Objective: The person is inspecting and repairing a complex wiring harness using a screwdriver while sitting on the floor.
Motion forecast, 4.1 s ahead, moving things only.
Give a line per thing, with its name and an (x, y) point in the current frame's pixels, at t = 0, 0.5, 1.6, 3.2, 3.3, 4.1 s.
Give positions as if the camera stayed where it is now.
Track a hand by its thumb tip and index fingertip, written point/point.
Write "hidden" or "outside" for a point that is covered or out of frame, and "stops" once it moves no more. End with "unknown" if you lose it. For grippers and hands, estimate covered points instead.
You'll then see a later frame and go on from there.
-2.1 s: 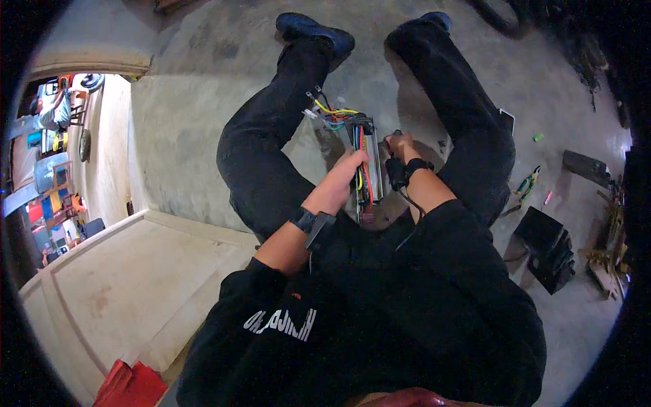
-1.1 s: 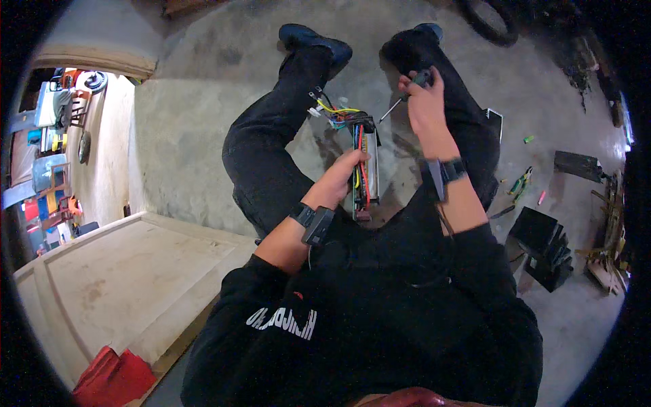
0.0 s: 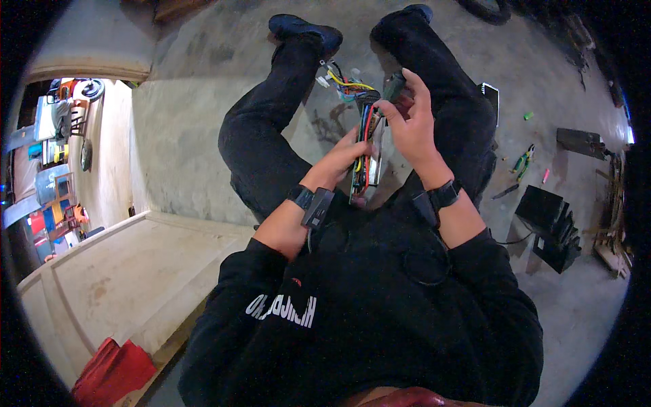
right hand: (379, 106)/(401, 72) (377, 105)/(382, 77) (384, 98)/(379, 80) stops

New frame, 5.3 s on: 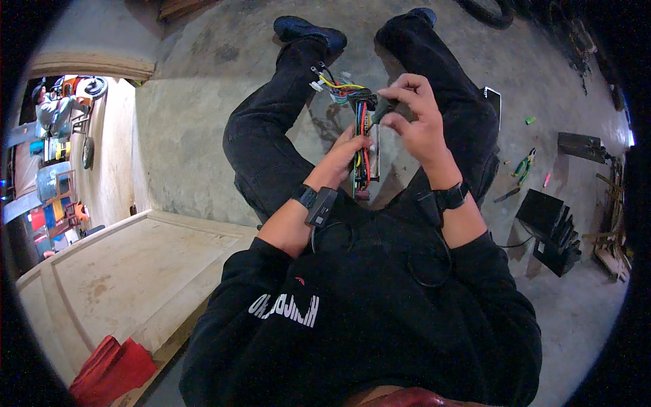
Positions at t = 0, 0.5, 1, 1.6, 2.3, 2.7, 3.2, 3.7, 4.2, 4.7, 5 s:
dark green-handled screwdriver: (379, 112) (380, 112) (380, 111) (385, 109) (382, 111) (382, 110) (385, 117) (387, 108) (385, 108) (390, 102) (423, 106)
right hand: (392, 109)/(383, 91) (386, 109)/(380, 94) (391, 106)/(384, 92) (390, 107)/(388, 89) (391, 105)/(385, 90) (389, 106)/(385, 92) (391, 109)/(389, 91) (389, 106)/(390, 87) (388, 107)/(392, 85) (394, 97)/(403, 75) (435, 80)/(441, 71)

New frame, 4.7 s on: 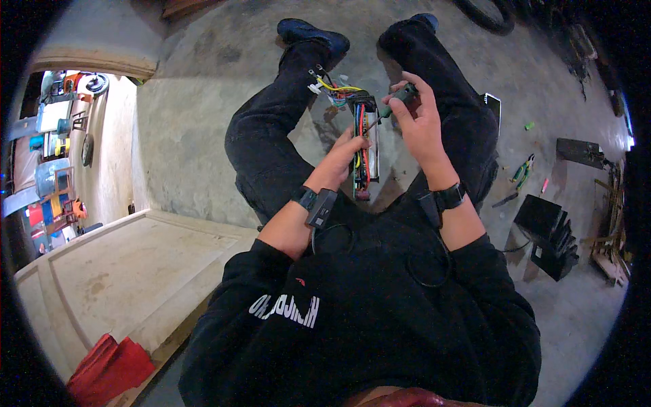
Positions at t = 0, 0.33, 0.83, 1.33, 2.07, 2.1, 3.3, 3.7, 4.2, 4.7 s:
dark green-handled screwdriver: (391, 105) (423, 109) (373, 128) (374, 129) (375, 130) (375, 130) (399, 123) (388, 132) (389, 106) (401, 95)
left hand: (367, 141)/(370, 125) (367, 143)/(369, 126) (370, 144)/(370, 120) (372, 145)/(372, 126) (372, 146)/(375, 125) (372, 146)/(374, 125) (364, 136)/(366, 130) (356, 135)/(365, 138) (355, 136)/(364, 137) (363, 142)/(372, 136)
right hand: (395, 100)/(403, 79) (436, 84)/(441, 76) (371, 136)/(372, 118) (373, 136)/(374, 120) (374, 138)/(374, 119) (374, 138)/(374, 119) (384, 123)/(384, 124) (372, 139)/(376, 142) (379, 104)/(390, 105) (393, 95)/(420, 64)

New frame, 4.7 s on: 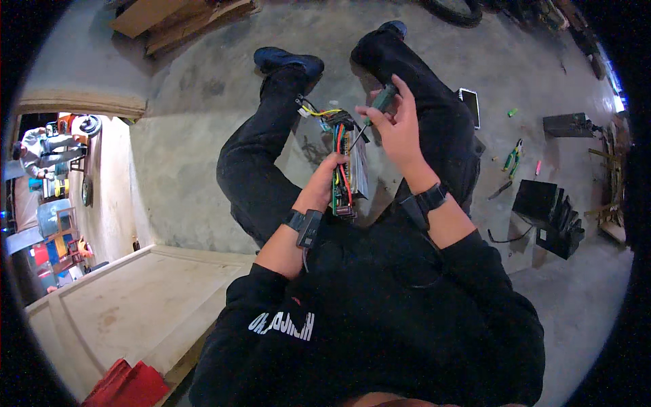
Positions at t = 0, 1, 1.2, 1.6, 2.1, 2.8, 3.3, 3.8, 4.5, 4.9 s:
dark green-handled screwdriver: (375, 109) (361, 119) (358, 123) (358, 126) (357, 126) (358, 127) (343, 137) (358, 123) (358, 124) (356, 129)
left hand: (347, 158)/(356, 152) (353, 166)/(355, 142) (353, 165)/(354, 143) (352, 163)/(353, 142) (354, 164)/(354, 142) (356, 164)/(356, 144) (356, 164)/(356, 149) (356, 162)/(355, 145) (355, 166)/(352, 138) (356, 166)/(355, 146)
right hand: (368, 110)/(389, 76) (356, 128)/(367, 93) (355, 134)/(360, 99) (354, 139)/(358, 106) (354, 138)/(358, 106) (352, 132)/(357, 106) (346, 143)/(332, 124) (352, 138)/(348, 107) (353, 139)/(355, 101) (353, 141)/(348, 107)

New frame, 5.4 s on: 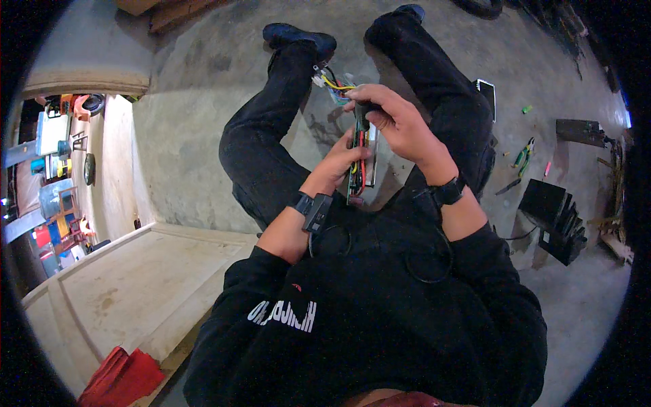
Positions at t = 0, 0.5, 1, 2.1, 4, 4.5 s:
right hand: (364, 123)/(354, 97) (371, 118)/(365, 97) (370, 118)/(365, 101) (370, 112)/(363, 93) stops

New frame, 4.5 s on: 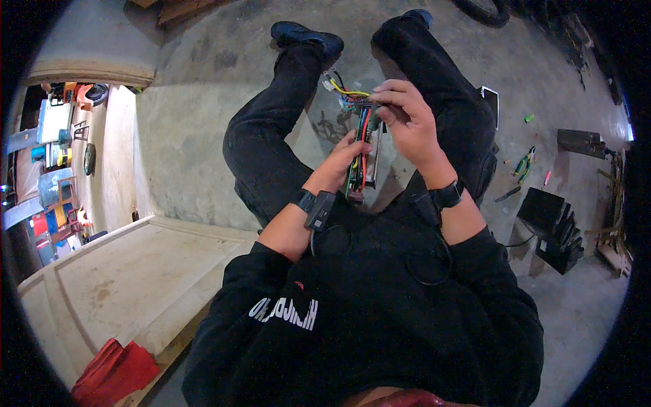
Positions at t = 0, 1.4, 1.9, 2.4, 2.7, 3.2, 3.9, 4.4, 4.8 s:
dark green-handled screwdriver: (374, 118) (378, 112) (377, 111) (381, 106) (380, 109) (390, 99) (372, 127) (370, 129) (371, 132)
left hand: (370, 148)/(371, 133) (368, 141)/(372, 129) stops
right hand: (380, 111)/(375, 96) (376, 115)/(375, 96) (383, 108)/(377, 91) (380, 106)/(382, 84) (383, 105)/(381, 85) (404, 89)/(400, 72) (370, 136)/(371, 121) (372, 138)/(370, 122) (372, 141)/(372, 125)

